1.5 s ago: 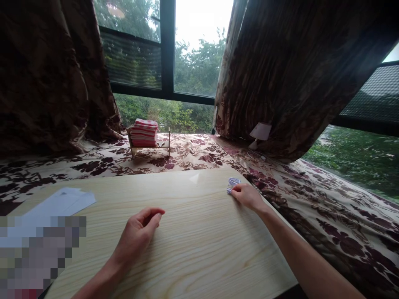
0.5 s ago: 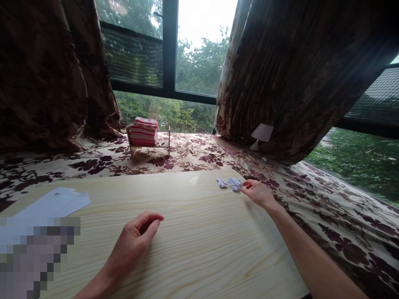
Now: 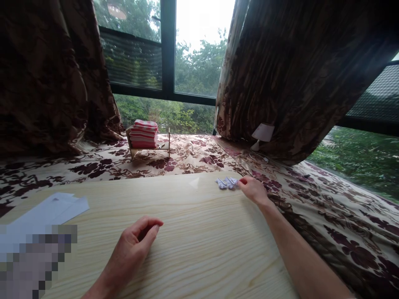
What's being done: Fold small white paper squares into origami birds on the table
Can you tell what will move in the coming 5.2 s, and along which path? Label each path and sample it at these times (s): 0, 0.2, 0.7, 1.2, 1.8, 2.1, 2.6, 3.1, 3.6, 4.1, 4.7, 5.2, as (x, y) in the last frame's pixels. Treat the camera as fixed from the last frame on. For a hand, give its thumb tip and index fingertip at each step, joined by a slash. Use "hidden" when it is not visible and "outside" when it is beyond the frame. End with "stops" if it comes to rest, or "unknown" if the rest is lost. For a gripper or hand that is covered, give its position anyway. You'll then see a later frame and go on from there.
small lined white paper sheet: hidden hidden hidden hidden hidden hidden (40, 219) (34, 224) (159, 227) (160, 228) (161, 226) (161, 230)
left hand: (160, 226)/(162, 226) (160, 226)/(162, 226) (161, 227)/(162, 227) (161, 226)/(163, 228) (157, 233)/(164, 234) (82, 221)/(90, 219) (43, 226)/(42, 219) (32, 213)/(34, 207) (157, 222)/(166, 223) (159, 224)/(165, 230) (158, 224)/(163, 230) (160, 223)/(166, 226)
right hand: (238, 183)/(240, 181) (241, 176)/(243, 174) (236, 181)/(237, 179) (240, 182)/(242, 180) (233, 176)/(232, 176) (179, 216)/(178, 216) (164, 232)/(165, 231) (166, 232)/(167, 232) (163, 221)/(163, 220) (158, 227)/(155, 223) (166, 217)/(168, 211) (164, 221)/(165, 218)

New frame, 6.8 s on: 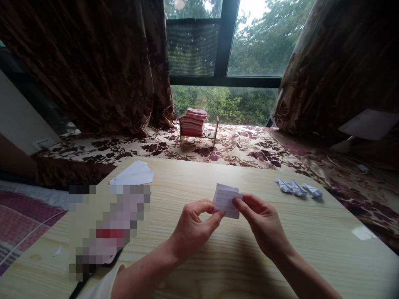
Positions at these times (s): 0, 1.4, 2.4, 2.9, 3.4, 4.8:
small lined white paper sheet: (227, 201) (222, 212) (221, 216) (220, 218) (223, 220) (222, 222)
left hand: (224, 212)/(230, 215) (219, 203)/(211, 197) (224, 208)/(225, 218) (216, 197)/(217, 213) (217, 200)/(217, 214) (222, 213)/(229, 211)
right hand: (233, 201)/(230, 199) (229, 206)/(229, 206) (228, 206)/(228, 210) stops

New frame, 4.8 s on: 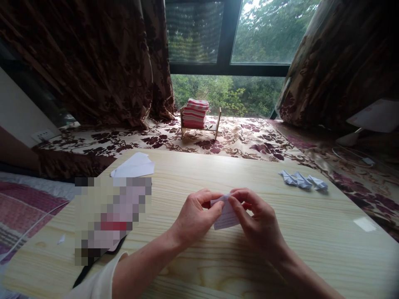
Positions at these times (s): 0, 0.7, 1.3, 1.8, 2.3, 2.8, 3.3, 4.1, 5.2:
small lined white paper sheet: (225, 212) (230, 204) (230, 205) (227, 204) (227, 203) (226, 205) (227, 209) (228, 202) (230, 187)
left hand: (226, 203)/(233, 201) (221, 195)/(218, 193) (223, 195)/(220, 196) (220, 194)/(218, 197) (219, 194)/(217, 196) (220, 195)/(217, 197) (222, 197)/(220, 197) (236, 210)/(231, 218) (230, 198)/(227, 203)
right hand: (232, 199)/(230, 201) (238, 194)/(236, 198) (239, 195)/(236, 197) (237, 195)/(236, 196) (237, 196)/(237, 194) (233, 195)/(229, 197) (230, 196)/(225, 199) (235, 195)/(231, 199) (227, 200)/(218, 195)

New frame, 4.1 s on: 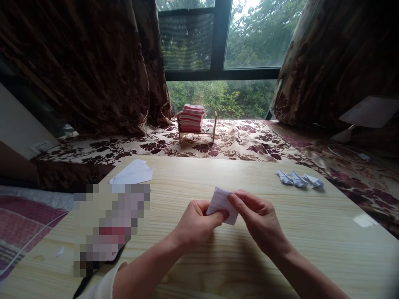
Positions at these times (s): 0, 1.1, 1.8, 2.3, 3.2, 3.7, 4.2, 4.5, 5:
small lined white paper sheet: (223, 206) (225, 191) (220, 188) (224, 189) (223, 190) (217, 187) (220, 200) (221, 204) (223, 212)
left hand: (231, 213)/(227, 222) (225, 202)/(222, 207) (218, 197)/(216, 204) (224, 201)/(221, 207) (222, 204)/(221, 213) (213, 197)/(212, 207) (219, 202)/(223, 211) (219, 206)/(222, 216) (220, 211)/(220, 222)
right hand: (230, 198)/(227, 202) (221, 204)/(214, 199) (225, 199)/(223, 203) (222, 199)/(223, 213) (221, 203)/(219, 212) (237, 188)/(234, 199) (221, 203)/(218, 204) (221, 208)/(215, 204) (223, 210)/(214, 205)

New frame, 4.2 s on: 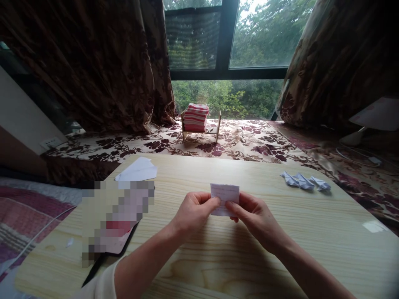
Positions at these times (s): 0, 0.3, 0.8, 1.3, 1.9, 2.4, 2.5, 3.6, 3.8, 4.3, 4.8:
small lined white paper sheet: (224, 199) (226, 203) (228, 211) (228, 209) (228, 209) (228, 208) (228, 208) (226, 205) (226, 206) (223, 199) (224, 205)
left hand: (224, 200)/(228, 210) (224, 204)/(227, 215) (224, 210)/(224, 221) (226, 212)/(227, 220) (221, 211)/(227, 217) (226, 209)/(227, 216) (226, 210)/(226, 216) (229, 210)/(229, 216) (228, 206)/(228, 212) (221, 195)/(218, 200) (226, 200)/(229, 206)
right hand: (226, 202)/(222, 203) (226, 207)/(220, 203) (228, 209)/(218, 204) (231, 212)/(220, 208) (232, 211)/(219, 208) (231, 212)/(220, 208) (231, 211)/(220, 202) (229, 198)/(232, 211) (229, 198)/(230, 210) (236, 193)/(226, 196) (230, 200)/(227, 201)

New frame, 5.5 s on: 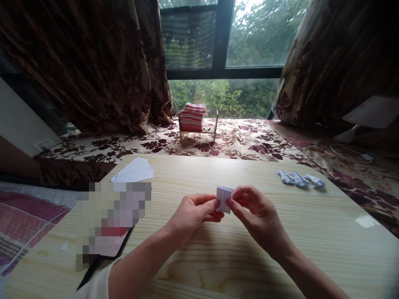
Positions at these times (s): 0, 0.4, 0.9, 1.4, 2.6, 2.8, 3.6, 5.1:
small lined white paper sheet: (224, 199) (225, 200) (225, 200) (225, 202) (258, 186) (233, 199) (227, 220) (220, 219)
left hand: (226, 201)/(228, 200) (228, 203)/(227, 202) (228, 203)/(228, 202) (226, 202)/(229, 203) (215, 203)/(216, 215) (224, 202)/(224, 202) (222, 216)/(223, 233) (215, 214)/(215, 226)
right hand: (227, 200)/(232, 199) (228, 198)/(230, 202) (229, 196)/(229, 192) (228, 197)/(228, 198) (249, 182)/(249, 185) (234, 192)/(231, 196) (233, 209)/(231, 218) (220, 213)/(220, 219)

